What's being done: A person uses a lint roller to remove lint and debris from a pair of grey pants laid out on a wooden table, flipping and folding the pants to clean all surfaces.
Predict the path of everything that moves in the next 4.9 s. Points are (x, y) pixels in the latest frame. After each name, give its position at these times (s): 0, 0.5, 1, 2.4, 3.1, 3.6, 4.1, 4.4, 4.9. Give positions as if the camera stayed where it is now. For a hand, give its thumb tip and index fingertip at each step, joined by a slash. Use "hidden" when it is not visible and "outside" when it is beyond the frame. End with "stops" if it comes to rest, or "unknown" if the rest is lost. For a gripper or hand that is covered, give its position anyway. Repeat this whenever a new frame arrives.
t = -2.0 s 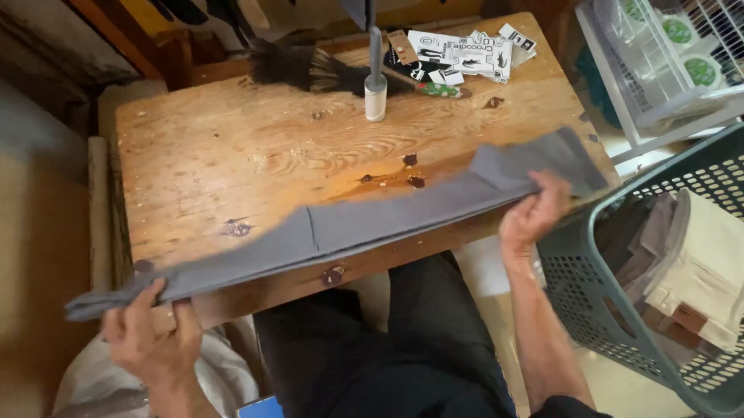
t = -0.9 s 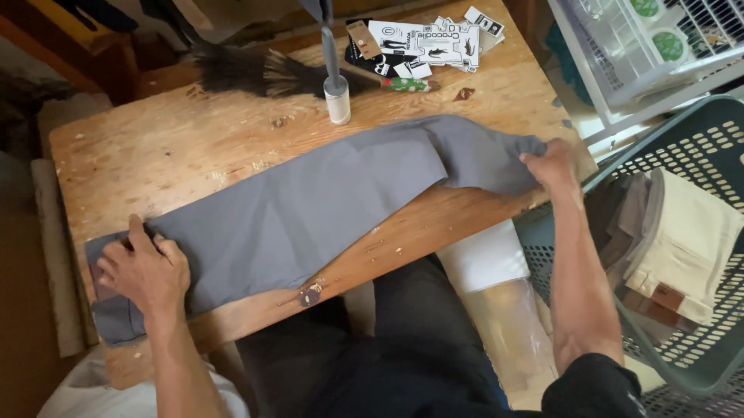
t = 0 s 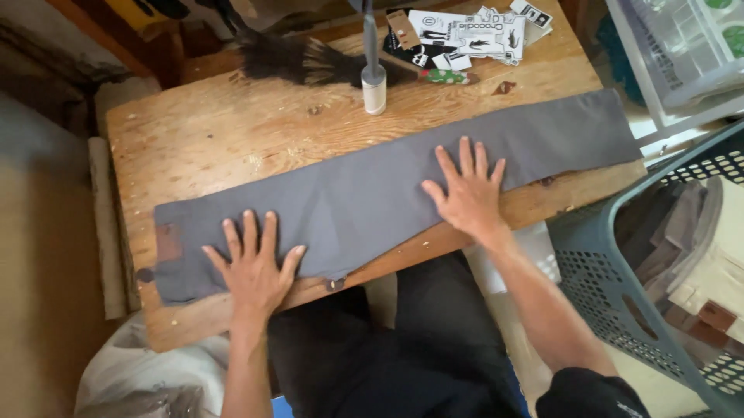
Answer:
grey pants: (389, 195) (414, 171) (469, 150) (469, 153) (460, 154) (452, 160) (450, 162) (454, 160) (455, 166)
white lint roller with grey handle: (373, 81) (373, 81) (373, 81) (329, 163) (328, 212) (313, 229) (334, 243) (442, 207) (460, 203)
left hand: (301, 249)/(273, 217) (339, 232)/(311, 198) (398, 203)/(363, 173) (290, 255)/(277, 253) (278, 260)/(270, 253) (266, 271)/(262, 254) (294, 266)/(264, 256) (291, 263)/(271, 255) (290, 264)/(279, 262)
right hand: (424, 183)/(439, 150) (366, 206)/(374, 168) (418, 170)/(431, 132) (350, 204)/(343, 186) (341, 258)/(336, 244) (327, 266)/(321, 258) (343, 284)/(346, 279) (435, 251)/(441, 237) (450, 250)/(454, 243)

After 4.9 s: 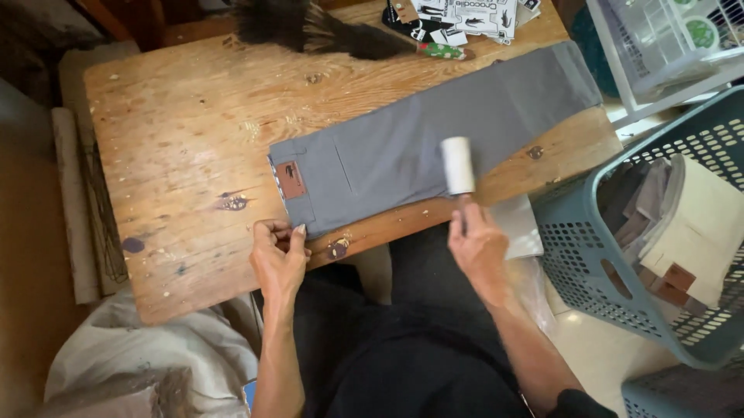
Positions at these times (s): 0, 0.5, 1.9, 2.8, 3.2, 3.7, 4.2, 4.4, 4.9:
grey pants: (463, 130) (463, 129) (458, 129) (467, 123) (464, 129) (464, 134) (420, 153) stops
white lint roller with grey handle: (459, 174) (354, 182) (297, 161) (345, 173) (454, 132) (452, 134) (429, 121) (452, 105) (469, 130)
left hand: (298, 228)/(286, 226) (298, 231)/(282, 230) (294, 233)/(275, 231) (308, 219)/(273, 217) (315, 213)/(281, 206) (309, 203)/(266, 200) (234, 217)/(234, 211) (243, 210)/(234, 209) (262, 211)/(234, 210)
right hand: (453, 215)/(457, 209) (374, 215)/(376, 208) (325, 180)/(322, 173) (369, 212)/(362, 195) (458, 166)/(460, 153) (455, 169)/(459, 154) (440, 158)/(442, 157) (446, 142)/(452, 129) (466, 167)/(473, 150)

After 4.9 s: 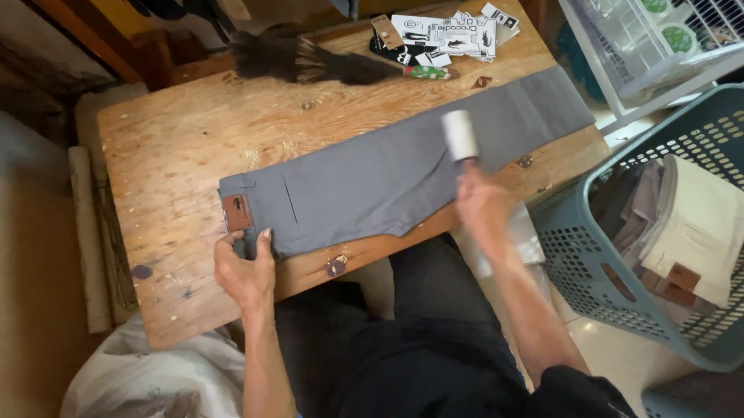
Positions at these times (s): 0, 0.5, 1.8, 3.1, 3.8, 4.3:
grey pants: (413, 168) (413, 170) (382, 178) (379, 175) (374, 181) (374, 183)
white lint roller with grey handle: (462, 144) (453, 170) (380, 213) (307, 179) (420, 137) (489, 143)
left hand: (267, 233)/(240, 233) (266, 234)/(240, 236) (276, 224)/(243, 200) (308, 227)/(253, 206) (309, 227)/(267, 208) (308, 226)/(262, 206)
right hand: (461, 180)/(466, 163) (457, 209)/(458, 194) (403, 246)/(408, 245) (329, 211)/(322, 196) (425, 178)/(429, 180) (486, 178)/(495, 173)

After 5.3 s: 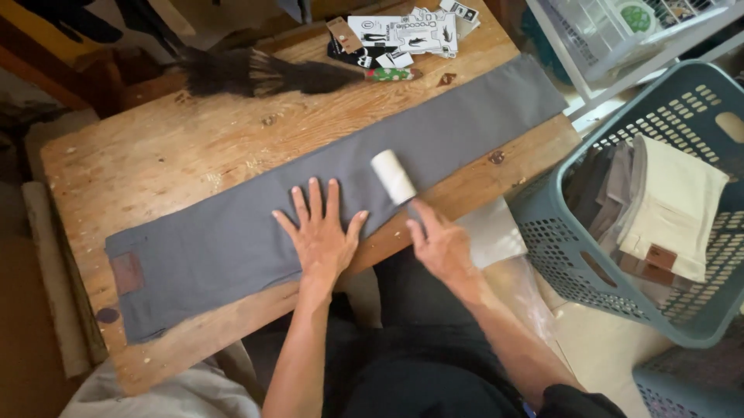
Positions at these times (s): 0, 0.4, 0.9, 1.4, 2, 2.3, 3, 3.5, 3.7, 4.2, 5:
grey pants: (337, 195) (280, 233) (275, 235) (280, 235) (273, 234) (275, 231) (278, 232) (278, 232) (272, 240) (221, 273) (218, 277)
white lint roller with grey handle: (399, 185) (378, 194) (343, 235) (349, 209) (314, 196) (384, 146) (453, 162) (454, 180) (455, 179) (399, 192) (454, 149)
left hand: (365, 214)/(333, 185) (304, 251)/(271, 220) (304, 257)/(261, 224) (322, 254)/(277, 214) (306, 246)/(252, 212) (301, 246)/(261, 214) (300, 240)/(263, 213) (317, 219)/(274, 206) (375, 209)/(342, 177) (324, 239)/(287, 205) (324, 242)/(281, 207)
right hand: (409, 223)/(410, 207) (396, 233)/(397, 230) (371, 267)/(365, 257) (370, 251)/(365, 239) (333, 232)/(329, 218) (393, 183)/(398, 181) (452, 198)/(456, 185) (456, 221)/(460, 210) (458, 220)/(461, 203) (406, 235)/(415, 234) (456, 184)/(460, 171)

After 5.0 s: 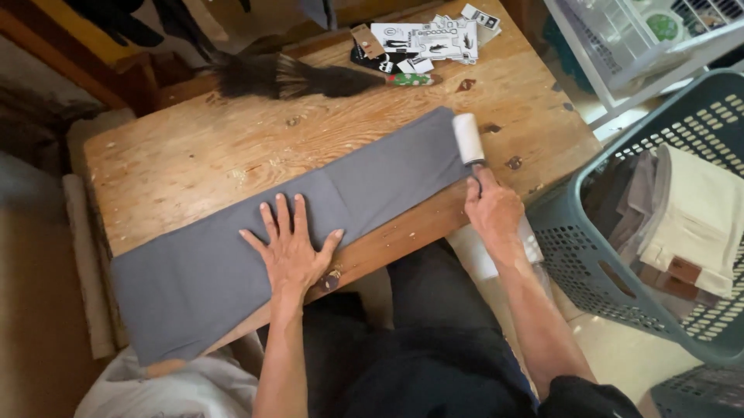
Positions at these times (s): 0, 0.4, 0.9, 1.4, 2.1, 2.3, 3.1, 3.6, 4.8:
white lint roller with grey handle: (470, 147) (311, 214) (420, 138) (459, 133) (392, 196) (478, 157) (506, 132) (491, 120) (430, 129)
left hand: (340, 234)/(299, 199) (332, 232)/(274, 198) (337, 231)/(298, 200) (337, 229)/(297, 199) (336, 230)/(298, 201) (339, 229)/(299, 200) (342, 230)/(302, 200) (342, 232)/(301, 201) (162, 262)/(91, 269)
right hand: (471, 182)/(476, 169) (344, 248)/(330, 231) (424, 175)/(430, 172) (455, 169)/(464, 165) (411, 234)/(412, 229) (477, 192)/(480, 178) (488, 174)/(503, 175) (479, 171)/(488, 167) (440, 165)/(447, 151)

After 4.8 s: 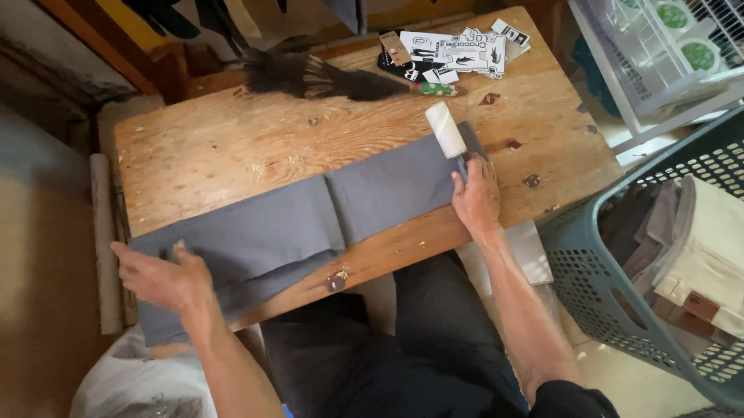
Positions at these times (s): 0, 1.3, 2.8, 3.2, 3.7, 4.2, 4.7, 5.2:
grey pants: (238, 261) (252, 258) (251, 261) (249, 259) (247, 260) (249, 259) (276, 245) (354, 207)
white lint roller with grey handle: (450, 138) (378, 199) (492, 181) (354, 203) (335, 194) (494, 134) (515, 117) (587, 89)
left hand: (176, 247)/(110, 248) (346, 230)/(309, 198) (346, 233)/(310, 199) (342, 232)/(308, 198) (342, 232)/(306, 199) (344, 231)/(308, 199) (372, 216)/(336, 183) (449, 183)/(425, 147)
right hand: (456, 175)/(465, 162) (397, 236)/(392, 223) (488, 217)/(492, 215) (373, 234)/(374, 233) (359, 225)/(354, 216) (478, 169)/(501, 163) (505, 158)/(521, 147) (568, 132)/(595, 116)

